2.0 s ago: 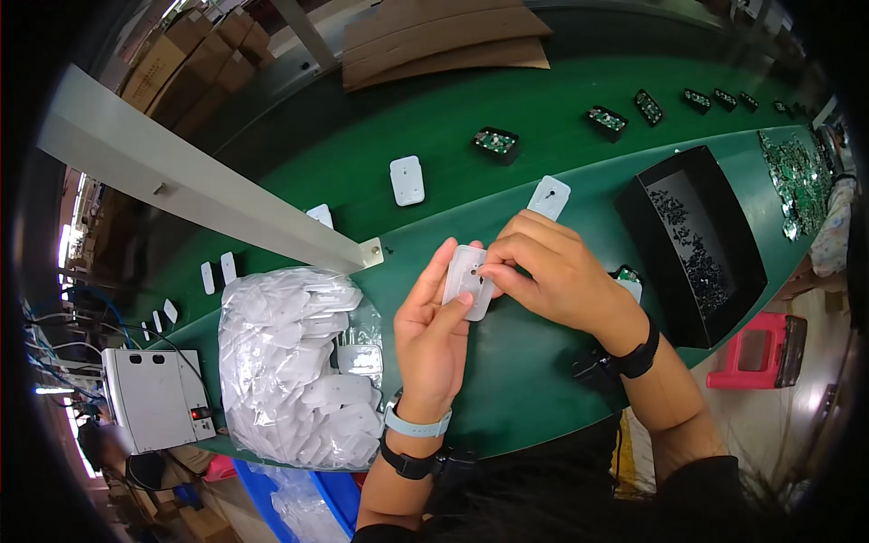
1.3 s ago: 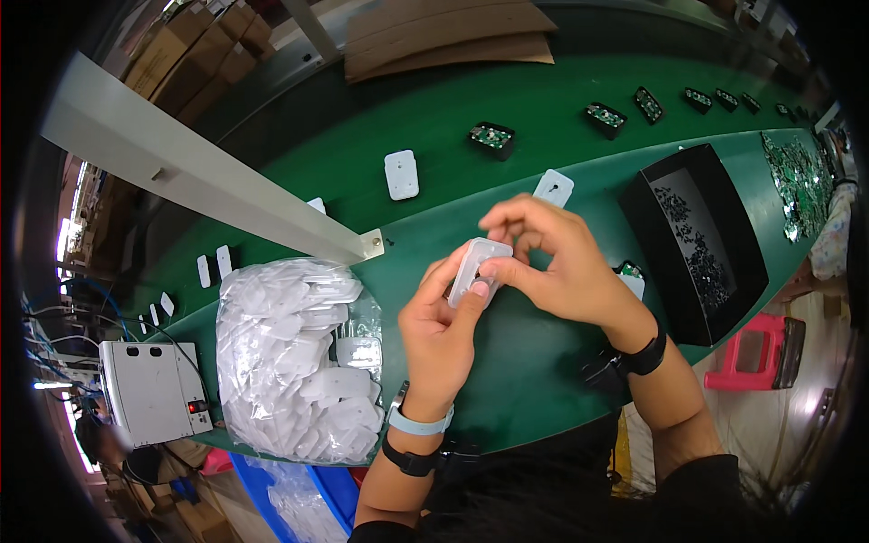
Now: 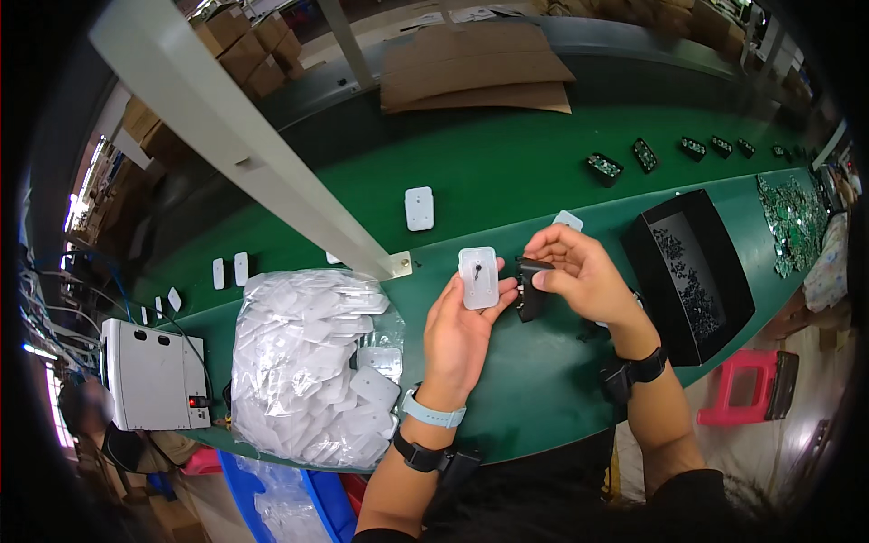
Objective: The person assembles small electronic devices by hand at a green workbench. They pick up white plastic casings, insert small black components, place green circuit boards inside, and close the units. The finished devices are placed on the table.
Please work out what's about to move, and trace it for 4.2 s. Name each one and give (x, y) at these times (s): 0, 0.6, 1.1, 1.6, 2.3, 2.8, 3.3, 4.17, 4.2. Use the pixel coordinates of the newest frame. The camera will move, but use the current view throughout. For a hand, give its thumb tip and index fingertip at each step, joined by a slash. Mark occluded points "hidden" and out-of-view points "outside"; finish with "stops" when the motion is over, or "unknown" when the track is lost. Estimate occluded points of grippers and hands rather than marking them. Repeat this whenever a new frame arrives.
white plastic cover: (478, 277) (512, 273) (509, 275) (484, 207) hidden hidden (462, 199) stops
black housing with circuit board: (531, 286) (529, 280) (524, 277) (496, 210) hidden hidden hidden hidden hidden
white plastic cover: (420, 208) (420, 208) (420, 208) (420, 208) (420, 208) (419, 211) (482, 292) (492, 275) (495, 275)
black housing with circuit board: hidden hidden hidden hidden hidden (432, 215) (466, 294) stops
left hand: (457, 277)/(486, 257) (497, 297)/(502, 269) (506, 304)/(498, 271) (502, 293)/(467, 260) (503, 291)/(494, 281) (456, 284)/(439, 281) (459, 277)/(467, 258) (437, 278)/(443, 264) (440, 279)/(444, 264)
right hand: (532, 279)/(529, 251) (526, 281)/(528, 262) (522, 286)/(519, 264) (486, 209)/(483, 184) (448, 198)/(442, 160) (425, 237)/(411, 192) (487, 330)/(478, 257) (506, 297)/(502, 267) (507, 294)/(504, 267)

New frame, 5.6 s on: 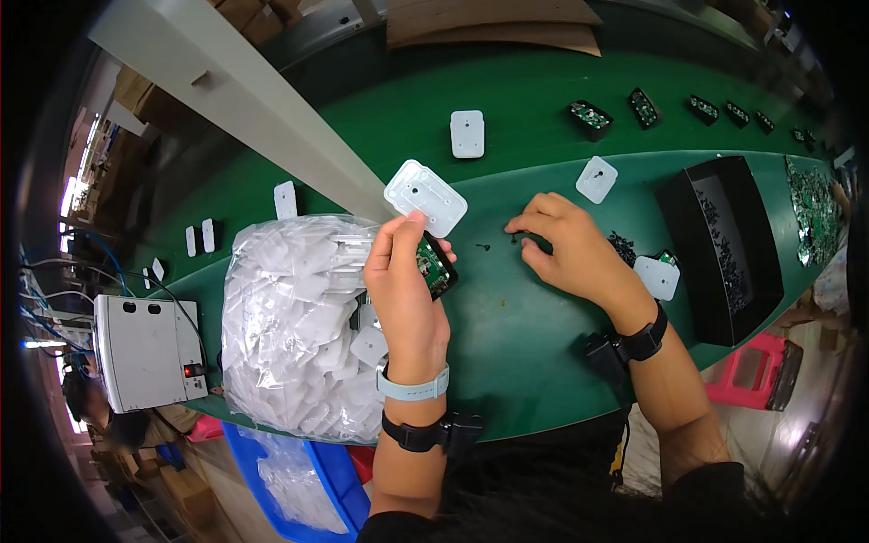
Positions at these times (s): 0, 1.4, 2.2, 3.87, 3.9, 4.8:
white plastic cover: (425, 198) (531, 237) (537, 254) (532, 252) (533, 251) (545, 257)
black housing with circuit board: (433, 265) (494, 274) (490, 278) (492, 288) stops
small black plastic pin: (515, 239) (532, 233) hidden hidden hidden (544, 249)
left hand: (410, 215)/(424, 216) (521, 255)/(514, 250) (522, 263)/(521, 262) (523, 262)/(523, 264) (525, 264)/(524, 265) (533, 271)/(532, 270)
right hand: (529, 242)/(521, 234) (546, 246)/(551, 234) (550, 246)/(535, 235) (544, 258)/(546, 248) (544, 258)/(548, 248) (555, 251)/(553, 240)

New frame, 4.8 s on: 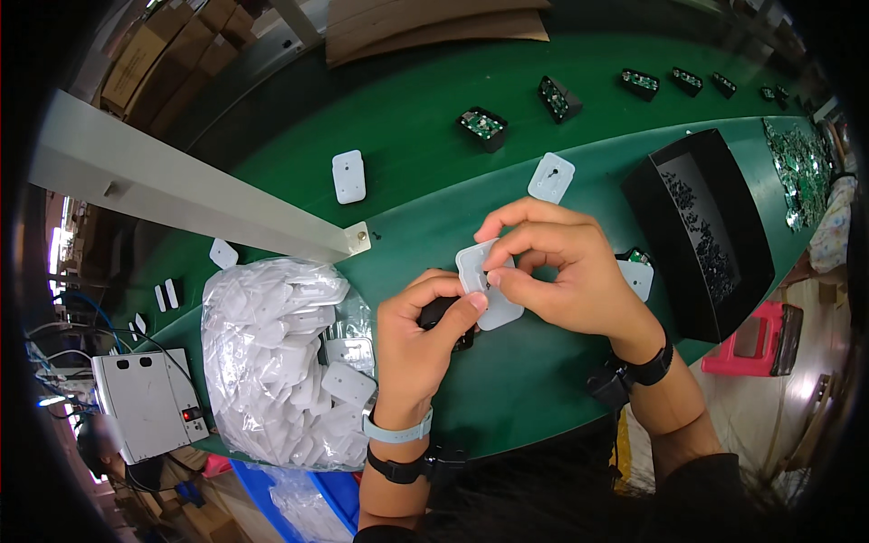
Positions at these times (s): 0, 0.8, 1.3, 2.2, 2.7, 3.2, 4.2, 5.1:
white plastic cover: (487, 284) (486, 281) (484, 285) (485, 295) (499, 253) (456, 264) (452, 246) (362, 182)
black housing with circuit board: (445, 319) (439, 314) (446, 324) (450, 342) (440, 274) (437, 268) (430, 268) hidden
small black plastic pin: (486, 276) (486, 273) (486, 278) (485, 286) (499, 244) hidden hidden hidden
left hand: (481, 297)/(480, 295) (478, 295)/(477, 291) (477, 297)/(477, 294) (463, 296)/(479, 298) (411, 275)/(404, 236) (440, 286)/(413, 247) (411, 260)/(412, 228) (384, 266)/(367, 261)
right hand: (500, 275)/(495, 264) (488, 279)/(489, 238) (500, 288)/(480, 250) (513, 295)/(456, 238) (514, 257)/(478, 205) (468, 305)/(449, 228) (454, 292)/(462, 256) (356, 172)/(361, 152)

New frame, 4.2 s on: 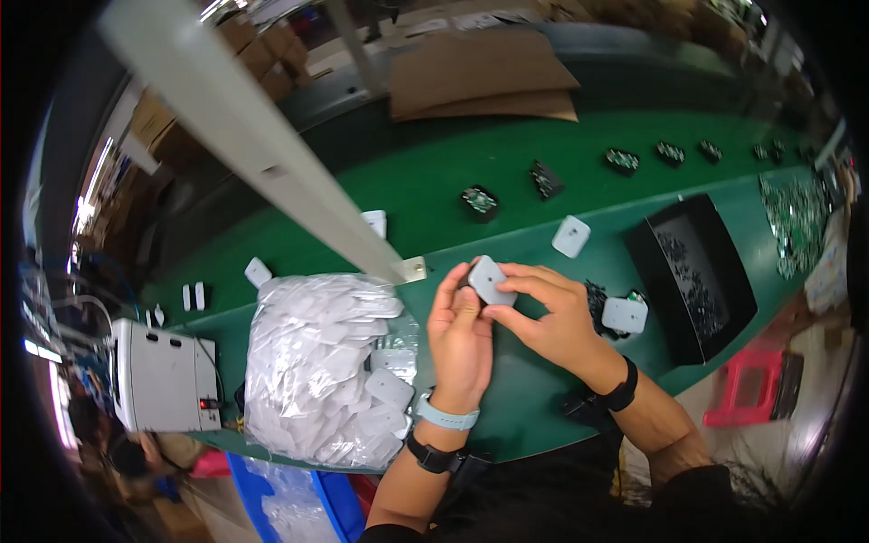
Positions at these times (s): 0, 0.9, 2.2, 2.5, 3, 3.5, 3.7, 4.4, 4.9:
white plastic cover: (492, 282) (438, 217) (379, 223) stops
white plastic cover: (388, 388) (388, 388) (401, 392) (443, 377) (449, 374) (439, 357) (440, 362) (439, 363) (451, 367)
small black plastic pin: hidden hidden (477, 299) (477, 301) (468, 315) (457, 333) (446, 354) (454, 359) (460, 362)
left hand: (463, 286)/(465, 263) (446, 285)/(433, 280) (409, 401)/(388, 365) (459, 406)/(428, 341) (452, 378)/(446, 350) (438, 360)/(445, 343) (433, 362)/(448, 345) (434, 364)/(449, 342) (452, 360)/(463, 356)
right hand: (495, 313)/(504, 285) (422, 214)/(427, 199) (486, 308)/(485, 300) (483, 309)/(482, 301) (478, 308)/(482, 302) (468, 336)/(471, 331) (462, 357)/(462, 348) (464, 364)/(459, 351) (459, 320)/(460, 299)

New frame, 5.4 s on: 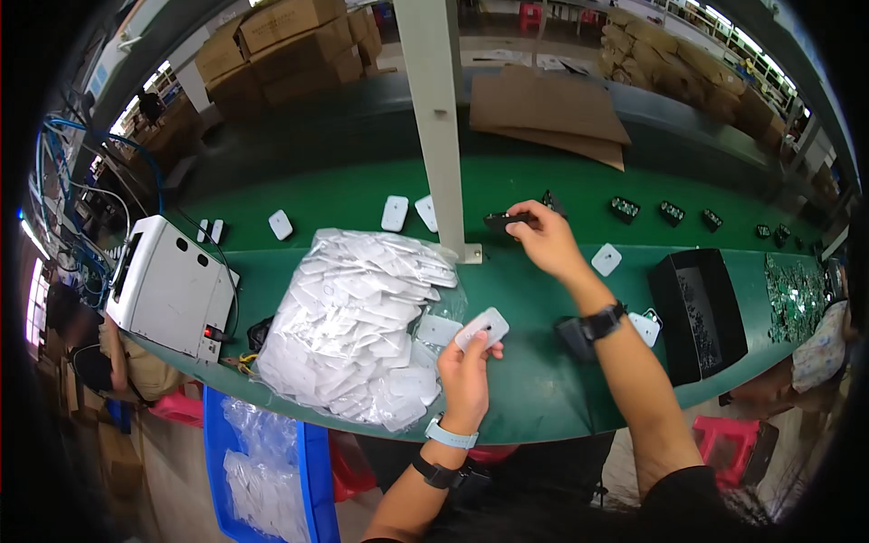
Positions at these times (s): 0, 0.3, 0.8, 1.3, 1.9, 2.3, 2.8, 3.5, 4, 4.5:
white plastic cover: (482, 331) (494, 326) (515, 318) (519, 315) (493, 218) (495, 207) stops
black housing with circuit board: (506, 223) (528, 319) (505, 339) (505, 333) (521, 219) hidden hidden hidden hidden hidden
white plastic cover: (439, 330) (439, 330) (439, 330) (439, 330) (439, 330) (439, 330) (482, 344) (479, 353) (486, 350) (494, 352)
left hand: (481, 334)/(490, 323) (468, 338)/(490, 325) (493, 342)/(496, 317) (502, 349)/(497, 322) (510, 347)/(507, 339) (504, 350)/(487, 328) (486, 348)/(476, 328) (496, 342)/(489, 336) (499, 340)/(491, 330) (505, 342)/(499, 333)
right hand: (513, 230)/(511, 216) (547, 318)/(544, 288) (523, 326)/(527, 308) (520, 332)/(519, 308) (502, 220)/(503, 203) (528, 199)/(532, 185) (617, 305)/(617, 305) (616, 308)/(616, 307) (588, 313)/(591, 311) (572, 314)/(566, 310)

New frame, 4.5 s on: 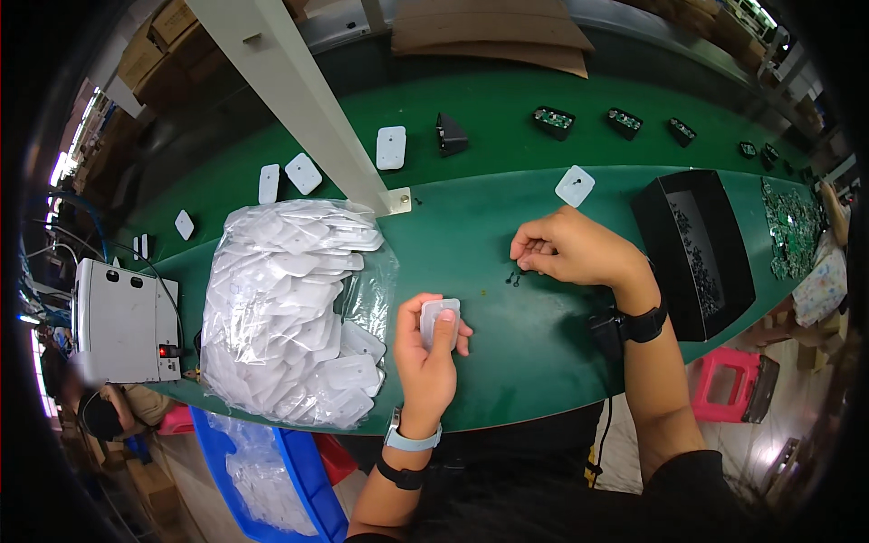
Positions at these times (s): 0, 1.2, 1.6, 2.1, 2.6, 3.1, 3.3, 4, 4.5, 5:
white plastic cover: (439, 323) (442, 315) (447, 305) (444, 307) (437, 306) (445, 308) (445, 310) (425, 307) (426, 298) (437, 293)
black housing with circuit board: (449, 134) (449, 134) (449, 134) (449, 134) (449, 134) (449, 134) (449, 134) (415, 147) (479, 287) (471, 296)
small black plastic pin: (515, 273) (485, 286) (473, 291) (459, 296) (443, 302) (448, 306) (442, 305) (425, 304) (425, 296) hidden
left hand: (448, 311)/(440, 299) (445, 311)/(443, 293) (447, 315)/(448, 282) (454, 313)/(455, 288) (447, 312)/(447, 288) (449, 315)/(450, 293) (450, 312)/(455, 297) (426, 308)/(434, 297) (417, 309)/(433, 291) (426, 312)/(434, 280)
right hand: (532, 262)/(524, 257) (497, 288)/(495, 281) (467, 306)/(467, 293) (466, 306)/(466, 294) (461, 306)/(465, 294) (462, 305)/(459, 275) (460, 318)/(448, 288) (427, 172)/(424, 136) (493, 296)/(482, 251) (472, 303)/(469, 266)

